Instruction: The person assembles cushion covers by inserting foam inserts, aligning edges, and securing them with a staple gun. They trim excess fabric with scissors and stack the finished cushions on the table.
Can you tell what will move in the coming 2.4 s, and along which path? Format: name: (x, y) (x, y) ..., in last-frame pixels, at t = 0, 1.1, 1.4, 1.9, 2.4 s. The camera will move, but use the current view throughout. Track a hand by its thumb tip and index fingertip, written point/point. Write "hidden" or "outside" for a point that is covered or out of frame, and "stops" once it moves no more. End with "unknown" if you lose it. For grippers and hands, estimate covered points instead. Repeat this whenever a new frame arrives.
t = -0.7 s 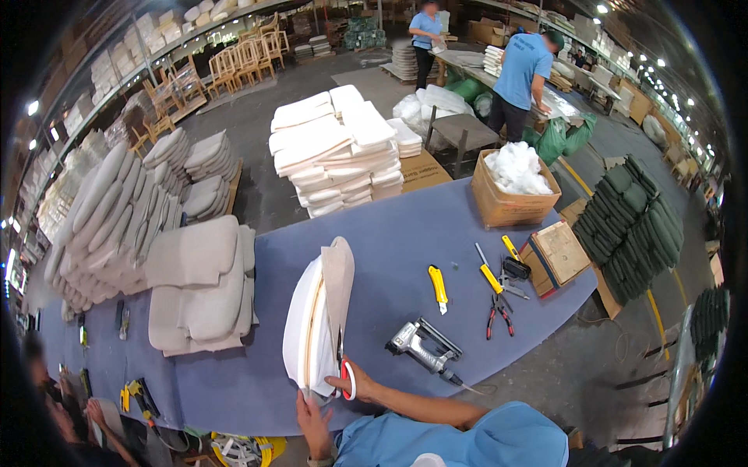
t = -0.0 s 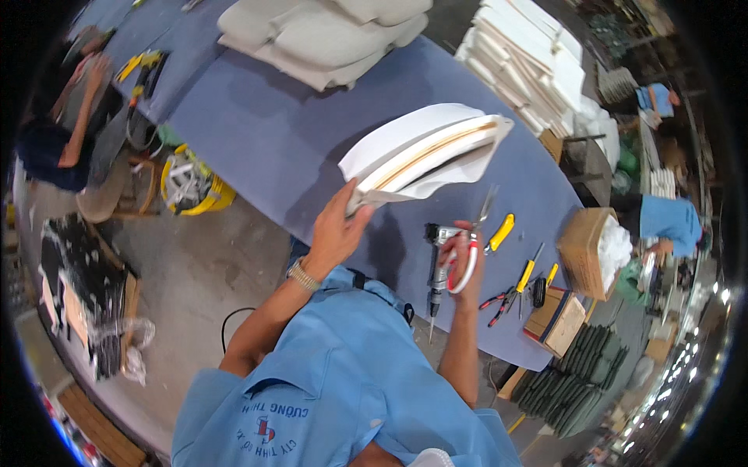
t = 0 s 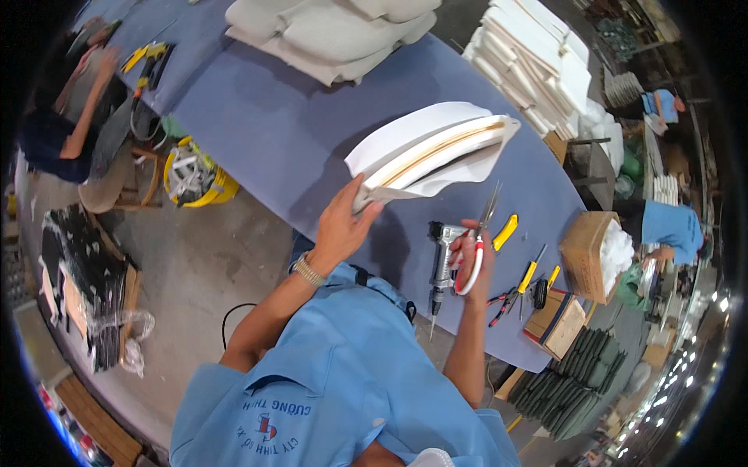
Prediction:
scissors with red and white handles: (479, 239) (436, 211) (437, 210) (432, 202) (435, 198)
left hand: (376, 203)/(362, 175) (389, 211)/(368, 176) stops
right hand: (461, 236)/(460, 226) (423, 223)/(428, 199) (438, 230)/(443, 202) (438, 214)/(432, 192) (439, 212)/(434, 187)

